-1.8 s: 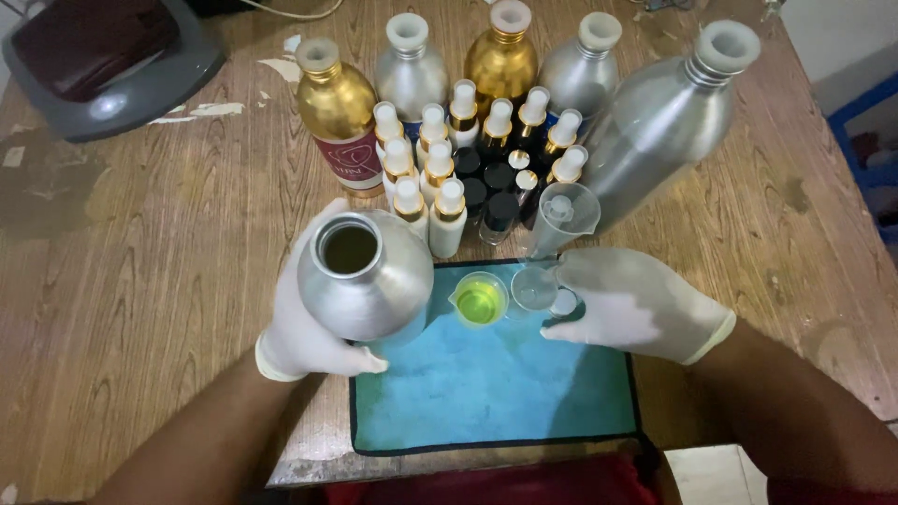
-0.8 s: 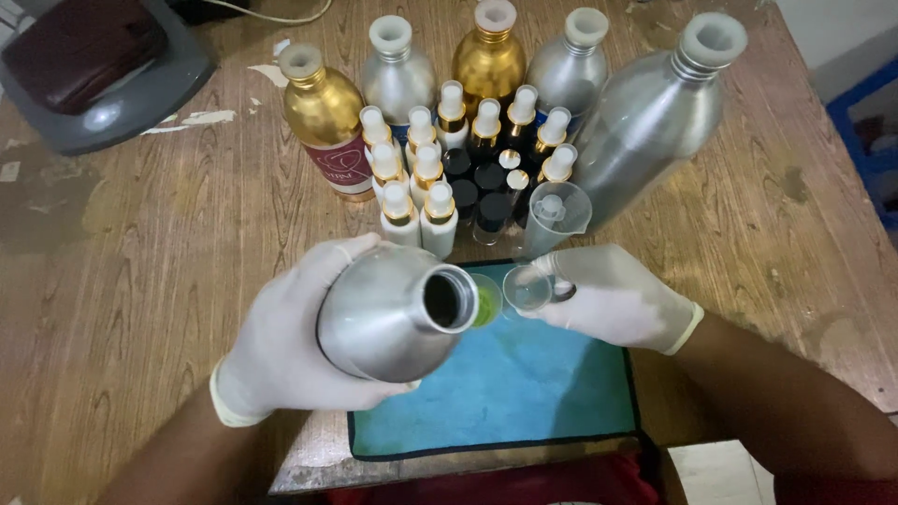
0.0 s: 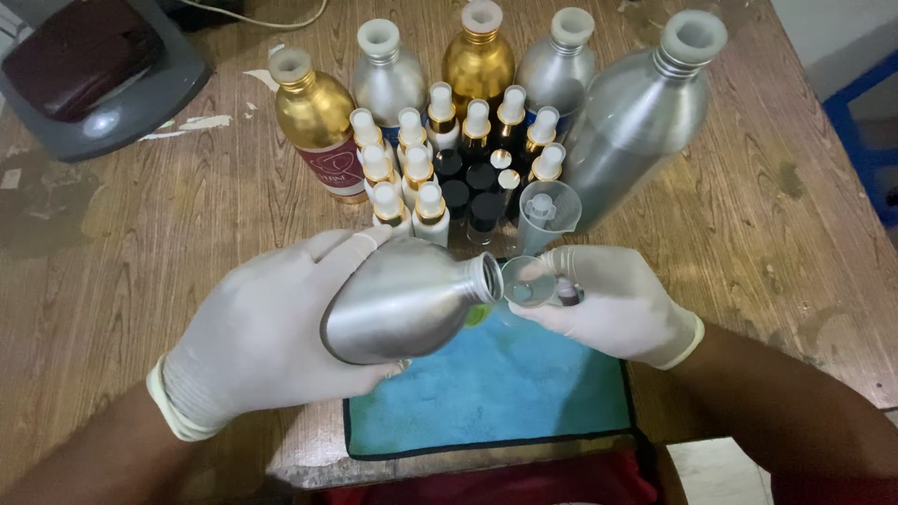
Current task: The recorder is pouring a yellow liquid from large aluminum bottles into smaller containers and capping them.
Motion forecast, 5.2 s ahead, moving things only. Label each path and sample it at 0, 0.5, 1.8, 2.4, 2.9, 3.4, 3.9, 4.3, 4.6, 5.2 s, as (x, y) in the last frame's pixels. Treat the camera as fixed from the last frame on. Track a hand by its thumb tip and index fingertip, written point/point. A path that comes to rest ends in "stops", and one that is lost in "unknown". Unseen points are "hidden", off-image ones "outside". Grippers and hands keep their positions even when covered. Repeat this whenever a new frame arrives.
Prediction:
large aluminum bottle: (403, 302) (426, 303) (425, 298) (425, 297) (428, 295) (431, 295) (431, 298) (417, 299) (396, 307) (365, 306)
small clear measuring cup: (528, 283) (530, 286) (526, 288) (525, 288) (526, 288) (525, 288) (526, 288) (524, 285) (510, 288) (483, 292)
left hand: (394, 370)/(392, 227) (411, 366)/(414, 220) (401, 364)/(406, 231) (397, 363)/(413, 228) (401, 362)/(414, 228) (401, 365)/(417, 224) (407, 362)/(417, 227) (410, 368)/(409, 229) (401, 373)/(374, 230) (393, 388)/(338, 235)
right hand: (522, 310)/(520, 279) (521, 316)/(521, 278) (516, 312)/(516, 285) (517, 314)/(515, 285) (514, 313)/(521, 289) (515, 313)/(523, 291) (515, 314)/(521, 294) (512, 310)/(523, 289) (512, 310)/(506, 275) (515, 304)/(505, 269)

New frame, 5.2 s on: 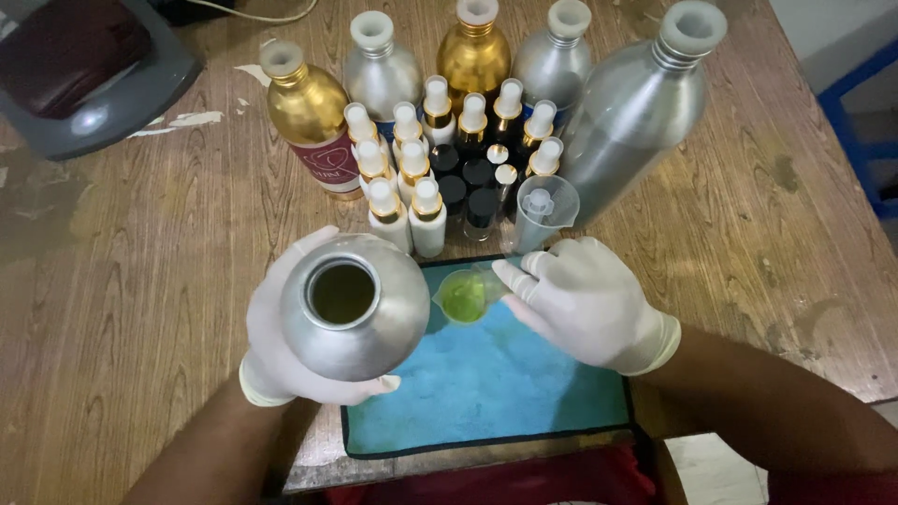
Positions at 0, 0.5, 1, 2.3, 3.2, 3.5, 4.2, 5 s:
large aluminum bottle: (356, 306) (363, 306) (362, 305) (363, 303) (359, 314) stops
small clear measuring cup: (477, 290) (473, 295) (501, 283) (517, 293) hidden hidden hidden hidden
white plastic bottle cap: (556, 294) (556, 294) (556, 294) (549, 302) (375, 249) (325, 287) (336, 275) (336, 283)
left hand: (386, 389)/(329, 235) (384, 387)/(341, 237) (385, 385)/(340, 236) (384, 382)/(344, 237) (383, 384)/(362, 231) (376, 397)/(381, 267) (380, 387)/(376, 252) (382, 390)/(375, 258)
right hand: (509, 303)/(499, 267) (513, 317)/(491, 277) (504, 306)/(497, 276) (541, 333)/(552, 305) (383, 289)/(335, 226) (348, 320)/(294, 257) (356, 320)/(308, 239) (351, 326)/(294, 213)

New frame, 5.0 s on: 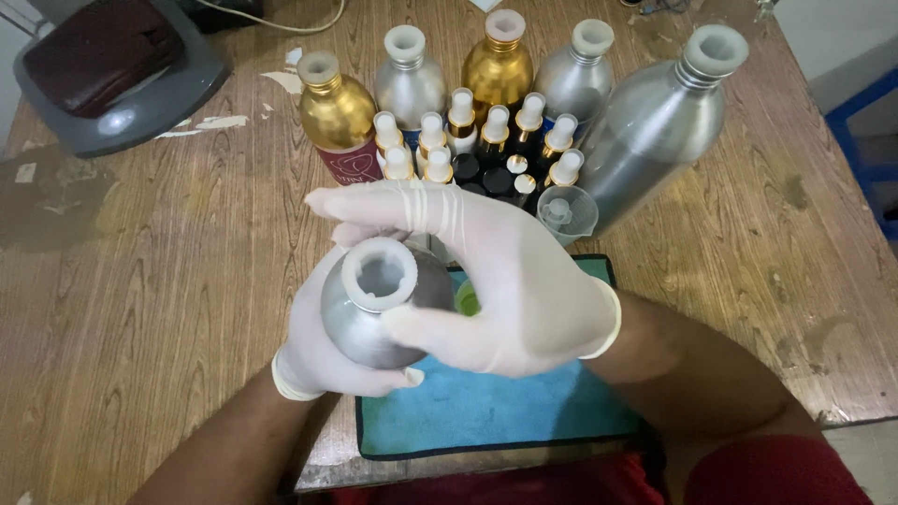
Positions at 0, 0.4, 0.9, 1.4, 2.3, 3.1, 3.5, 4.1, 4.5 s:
left hand: (409, 383)/(406, 253) (413, 386)/(410, 252) (414, 383)/(403, 258) (410, 384)/(405, 252) (409, 386)/(410, 264) (409, 381)/(406, 256) (413, 382)/(408, 230) (409, 379)/(403, 269) (410, 374)/(400, 250)
right hand: (393, 316)/(343, 204) (383, 325)/(357, 205) (365, 327)/(349, 215) (372, 329)/(352, 212) (389, 314)/(360, 202) (408, 297)/(357, 197) (385, 318)/(363, 189) (385, 300)/(354, 236) (379, 299)/(362, 250)

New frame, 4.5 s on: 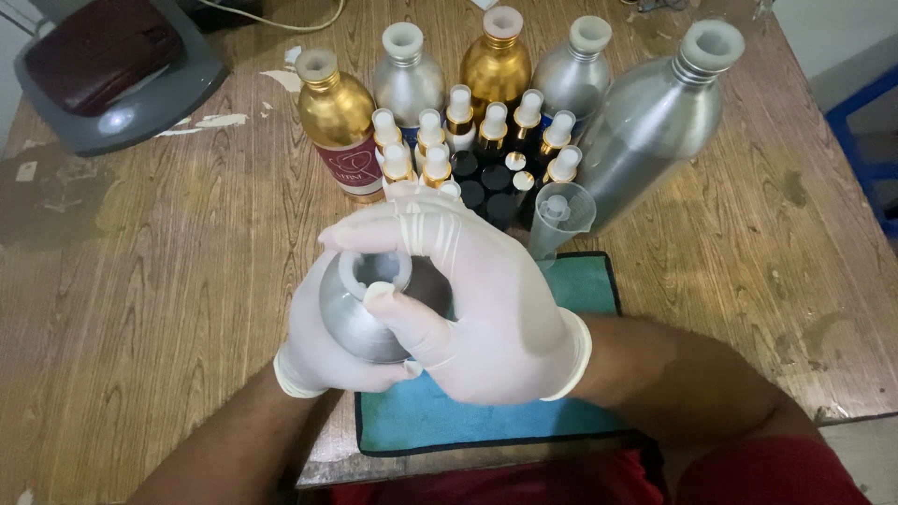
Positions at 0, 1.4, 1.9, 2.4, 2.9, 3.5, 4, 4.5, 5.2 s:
large aluminum bottle: (379, 309) (301, 172) (305, 170) (319, 161) stops
large aluminum bottle: (650, 130) (650, 130) (650, 130) (650, 130) (673, 123) (735, 174) (719, 257) (719, 257) (708, 274)
white plastic bottle cap: (375, 268) (224, 91) (244, 87) (275, 87) stops
white plastic bottle cap: (711, 45) (711, 45) (711, 45) (711, 45) (737, 34) (811, 70) (817, 190) (811, 194) hidden
left hand: (408, 373)/(397, 249) (357, 209)/(269, 155) (368, 208)/(270, 144) (339, 234)/(216, 171) (417, 217)/(371, 116) (689, 115)/outside (766, 179)/(848, 141) (750, 212)/(832, 166) (773, 217)/(838, 174)

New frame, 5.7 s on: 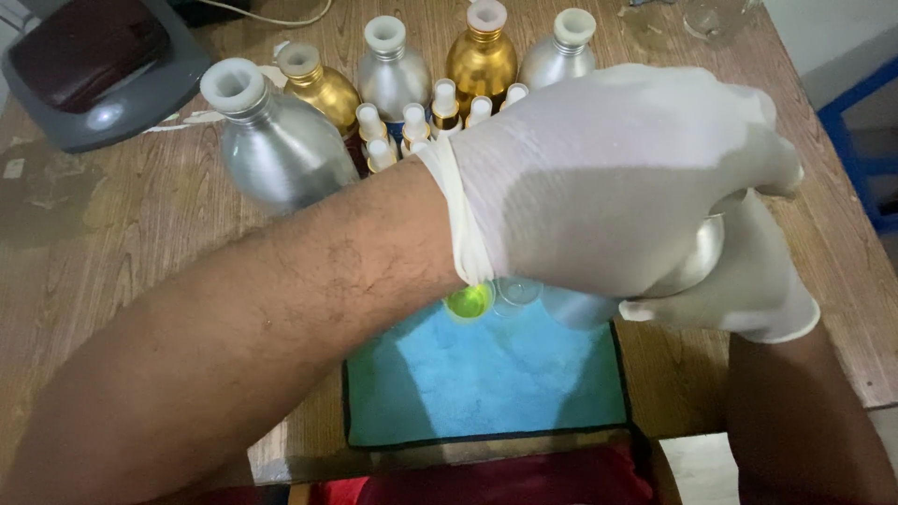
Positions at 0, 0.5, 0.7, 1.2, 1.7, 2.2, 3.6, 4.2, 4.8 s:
large aluminum bottle: (673, 267) (681, 269) (681, 269) (681, 271) (682, 274) (671, 264) (655, 253) (604, 276) (587, 275)
left hand: (703, 210)/(775, 172) (700, 216)/(815, 165) (702, 211)/(772, 169) (720, 206)/(767, 170) (714, 217)/(793, 171) (711, 201)/(675, 173) (414, 323)/(406, 282) (419, 319)/(416, 279) (417, 319)/(416, 277)
right hand: (632, 312)/(653, 171) (641, 321)/(629, 189) (638, 320)/(642, 174) (640, 326)/(637, 227) (634, 324)/(635, 188) (638, 321)/(631, 193) (646, 330)/(673, 196) (598, 335)/(600, 227) (589, 326)/(590, 250)

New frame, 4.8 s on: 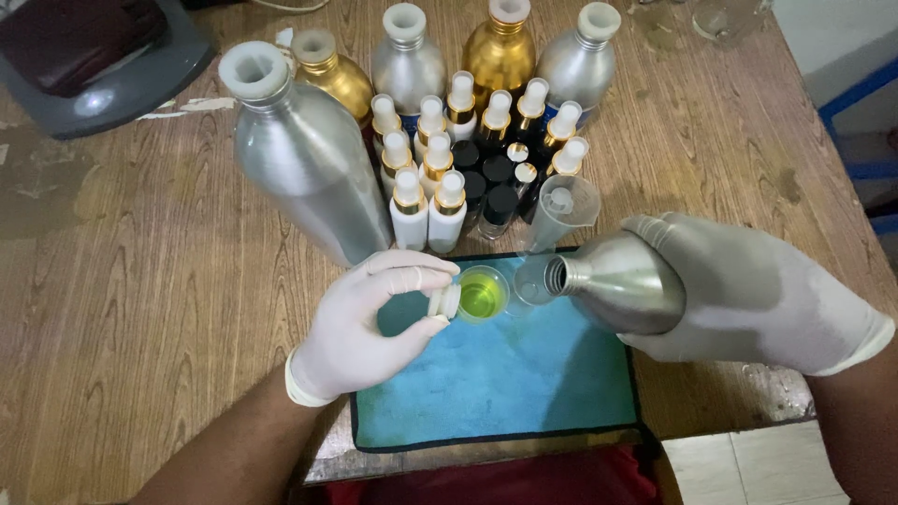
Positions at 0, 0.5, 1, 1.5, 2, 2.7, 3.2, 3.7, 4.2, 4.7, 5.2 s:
large aluminum bottle: (622, 283) (621, 284) (620, 284) (621, 284) (621, 284) (677, 267) (710, 270) (689, 318) (702, 305) (698, 296) (714, 284)
white plastic bottle cap: (445, 300) (444, 301) (445, 301) (445, 301) (445, 300) (429, 282) (603, 293) (815, 272) (803, 263) (792, 255) (782, 247)
left hand: (442, 323)/(444, 281) (442, 323)/(443, 283) (442, 323)/(442, 284) (441, 322)/(442, 282) (441, 322)/(442, 281) (429, 301)/(429, 255) (597, 319)/(637, 244) (828, 309)/(835, 258) (831, 269)/(807, 207) (755, 275)/(830, 195) (727, 256)/(858, 232)
right hand: (615, 333)/(615, 256) (596, 326)/(611, 268) (588, 325)/(608, 269) (602, 333)/(614, 274) (599, 332)/(609, 268) (677, 355)/(677, 211) (654, 339)/(653, 240) (640, 312)/(650, 228) (644, 337)/(667, 227) (640, 328)/(652, 224) (644, 337)/(664, 201)

